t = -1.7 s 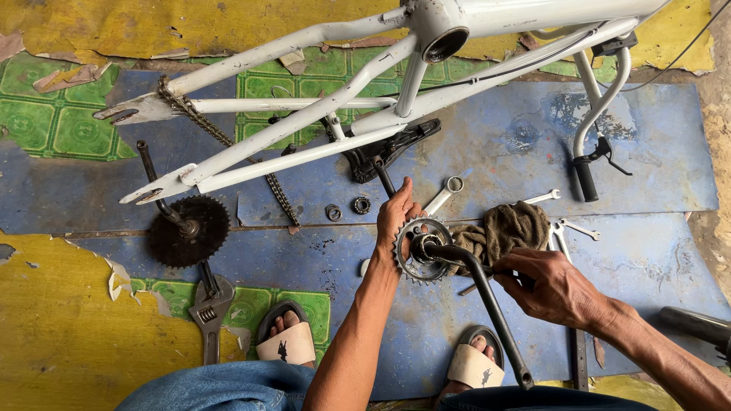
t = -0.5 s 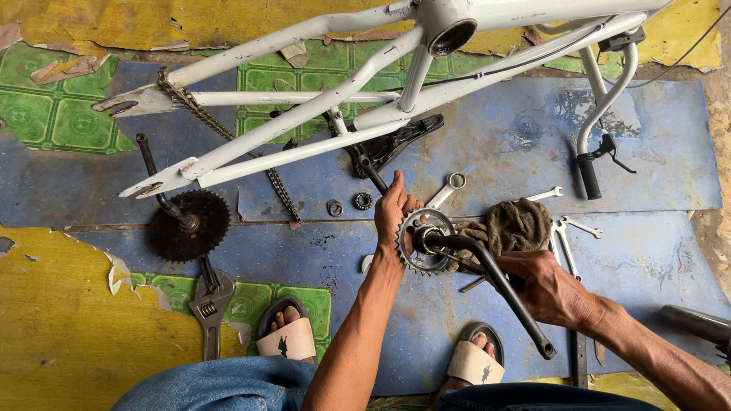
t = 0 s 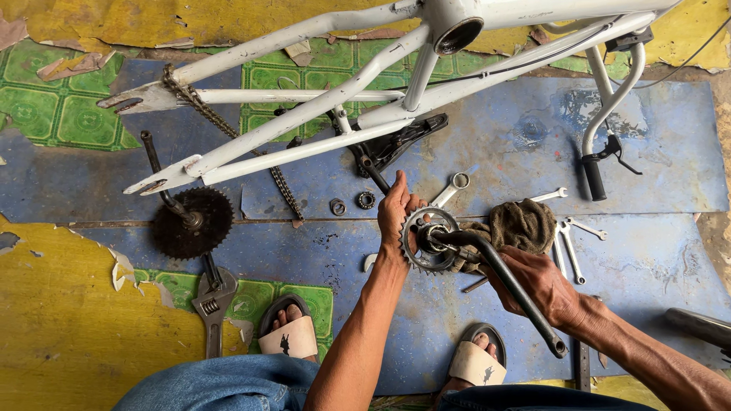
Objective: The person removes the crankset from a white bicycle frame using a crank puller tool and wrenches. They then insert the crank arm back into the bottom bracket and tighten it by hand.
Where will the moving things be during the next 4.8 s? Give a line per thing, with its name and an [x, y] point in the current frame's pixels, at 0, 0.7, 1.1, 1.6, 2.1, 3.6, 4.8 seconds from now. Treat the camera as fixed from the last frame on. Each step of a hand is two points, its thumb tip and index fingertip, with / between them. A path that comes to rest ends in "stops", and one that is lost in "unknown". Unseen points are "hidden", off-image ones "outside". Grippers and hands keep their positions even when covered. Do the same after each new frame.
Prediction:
black one-piece crank with small chainring: [433, 237] [433, 237] [428, 241] [432, 237] [443, 226] [407, 217] [367, 200]
dark-handled screwdriver: [475, 260] [487, 270] [507, 242] [485, 269] [447, 257] [443, 253] [460, 245]
greasy caged ball bearing ring: [436, 237] [432, 237] [424, 239] [433, 237] hidden [419, 227] [438, 216]
left hand: [397, 170]/[400, 199] [398, 171]/[401, 198] [405, 165]/[399, 202] [417, 164]/[407, 206] [447, 174]/[432, 197] [401, 161]/[386, 197] [309, 135]/[322, 184]
right hand: [492, 274]/[493, 271] [510, 283]/[504, 274] [514, 252]/[509, 243] [499, 285]/[497, 280] [456, 270]/[452, 262] [445, 262]/[439, 256] [461, 253]/[455, 245]

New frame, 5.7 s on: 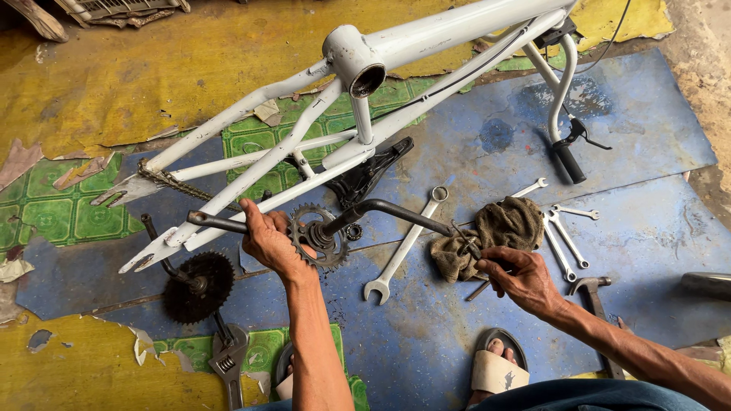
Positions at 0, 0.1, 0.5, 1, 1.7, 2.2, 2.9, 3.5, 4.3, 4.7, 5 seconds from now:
black one-piece crank with small chainring: [321, 235] [318, 236] [347, 248] [371, 253] [392, 266] [407, 275] [429, 277] [423, 263] [438, 268] [438, 270] [442, 275]
dark-handled screwdriver: [480, 256] [481, 254] [521, 268] [526, 306] [524, 326] [514, 298] [482, 227] [485, 239] [459, 254] stops
greasy caged ball bearing ring: [464, 239] [468, 242] [506, 269] [508, 316] [514, 342] [494, 320] [453, 250] [425, 262] [436, 268] [435, 270] [441, 275]
left hand: [238, 201]/[261, 236] [236, 204]/[258, 237] [276, 213]/[294, 245] [324, 210]/[330, 234] [365, 218]/[369, 237] [385, 226]/[386, 247] [409, 217]/[409, 239] [385, 194]/[388, 223] [409, 193]/[404, 228] [413, 194]/[411, 223] [425, 198]/[431, 218]
right hand: [482, 266]/[478, 259] [487, 267]/[484, 258] [539, 279]/[528, 270] [545, 315]/[526, 309] [542, 326]/[532, 328] [533, 298]/[516, 298] [510, 224]/[513, 226] [518, 245]/[512, 236] [503, 249]/[495, 242] [512, 241]/[496, 235] [511, 238]/[495, 230]

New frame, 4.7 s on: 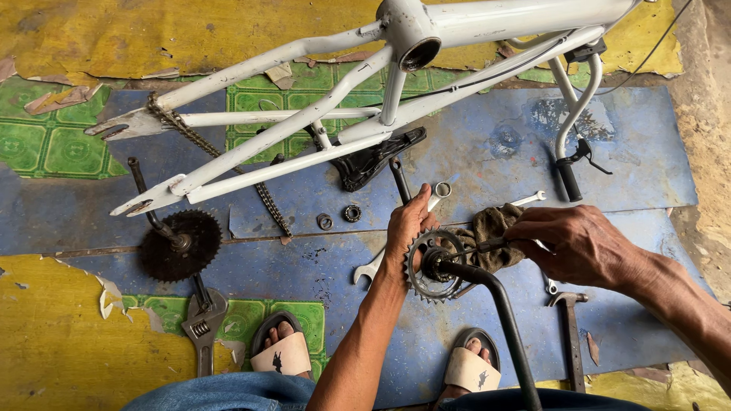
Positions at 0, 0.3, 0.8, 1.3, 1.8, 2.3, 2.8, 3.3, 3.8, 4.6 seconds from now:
black one-piece crank with small chainring: [436, 264] [439, 270] [438, 271] [437, 269] [432, 266] [429, 266] [379, 244] [398, 240] [420, 224] [458, 213]
dark-handled screwdriver: [488, 244] [486, 246] [483, 247] [481, 250] [477, 258] [490, 243] [427, 290] [374, 302] [312, 317] [312, 317]
greasy caged ball bearing ring: [435, 264] [438, 270] [437, 271] [437, 269] [432, 266] [429, 266] [379, 244] [397, 240] [418, 224] [461, 208]
left hand: [424, 185]/[417, 214] [434, 190]/[437, 212] [437, 193]/[440, 213] [430, 191]/[422, 217] [423, 190]/[412, 218] [421, 190]/[410, 220] [349, 168]/[352, 197] [370, 166]/[367, 200] [364, 181]/[375, 211] [392, 193]/[417, 218]
right hand: [517, 246]/[503, 238] [516, 244]/[502, 233] [509, 242]/[497, 236] [503, 260]/[495, 246] [498, 268]/[488, 259] [511, 260]/[508, 248] [439, 294]/[440, 298] [463, 254]/[451, 236] [459, 265]/[453, 240] [451, 228]/[447, 221]

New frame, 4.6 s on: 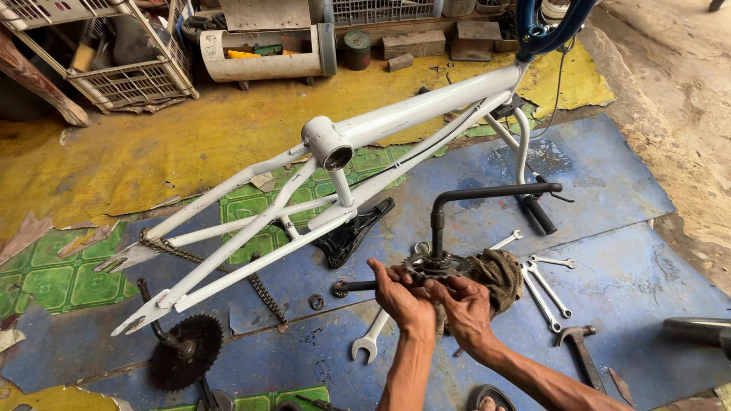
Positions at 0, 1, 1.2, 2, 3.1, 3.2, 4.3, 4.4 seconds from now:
black one-piece crank with small chainring: [434, 269] [455, 262] [465, 278] [467, 262] [257, 225] [237, 225] [214, 122] [230, 127]
left hand: [368, 263]/[396, 282] [345, 249]/[332, 242] [296, 186]/[284, 181] [269, 131]/[269, 138] [269, 129]/[279, 142] [260, 132]/[266, 139] [181, 118]/[213, 126] [185, 120]/[212, 126]
right hand: [432, 285]/[428, 278] [473, 258]/[464, 270] [486, 275]/[472, 280] [491, 253]/[470, 254] [349, 216]/[344, 182] [339, 175]/[340, 107] [244, 80]/[277, 83] [246, 84]/[283, 94]

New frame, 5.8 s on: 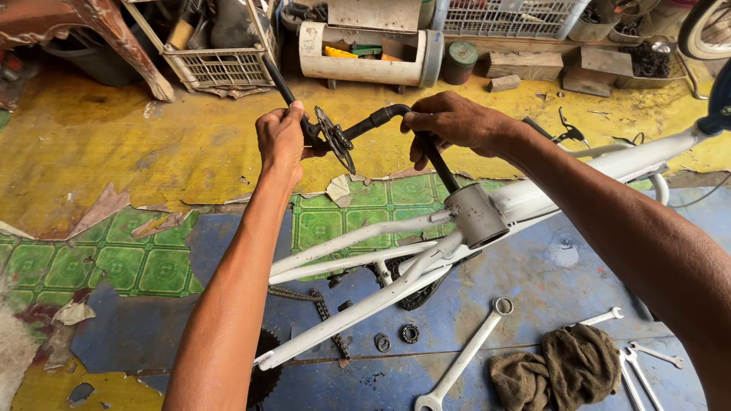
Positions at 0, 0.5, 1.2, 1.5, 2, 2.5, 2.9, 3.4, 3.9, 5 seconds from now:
black one-piece crank with small chainring: [339, 139] [366, 147] [385, 156] [384, 154] [383, 162] [385, 172] [386, 179] [402, 189] [408, 192] [441, 182]
left hand: [298, 101]/[307, 119] [337, 110]/[343, 127] [364, 111]/[372, 129] [361, 105]/[371, 121] [357, 113]/[368, 125] [360, 124]/[370, 137] [366, 142]/[367, 153] [386, 155]/[384, 159] [392, 154]/[389, 162] [442, 148]/[442, 139]
right hand: [406, 115]/[407, 136] [435, 131]/[436, 155] [552, 202]/[541, 202] [484, 282]/[469, 283] [476, 270]/[463, 273] [474, 280]/[466, 277] [477, 286]/[471, 284] [482, 294]/[482, 289] [481, 304]/[484, 300] [463, 279]/[467, 270]

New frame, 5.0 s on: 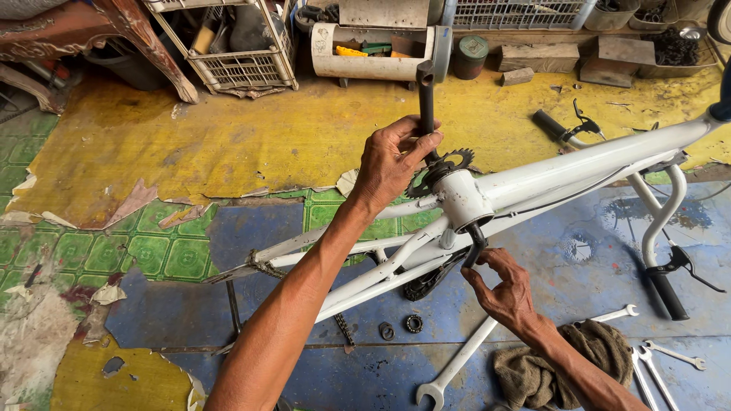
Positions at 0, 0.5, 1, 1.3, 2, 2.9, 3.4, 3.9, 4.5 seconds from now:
dirty olive-brown rag: [554, 370] [554, 370] [554, 370] [554, 370] [554, 370] [582, 376] [457, 271] [456, 276] [450, 284]
left hand: [437, 138]/[439, 130] [450, 128]/[448, 116] [449, 131]/[447, 121] [454, 142]/[453, 131] [444, 152]/[440, 130] [439, 157]/[431, 130] [445, 154]/[434, 128] stops
right hand: [465, 271]/[470, 262] [465, 266]/[468, 257] [465, 268]/[469, 258] [466, 268]/[473, 259] [469, 268]/[476, 257] [615, 356]/[603, 346] [455, 252]/[479, 226] [480, 223]/[468, 249] [455, 262]/[455, 260]

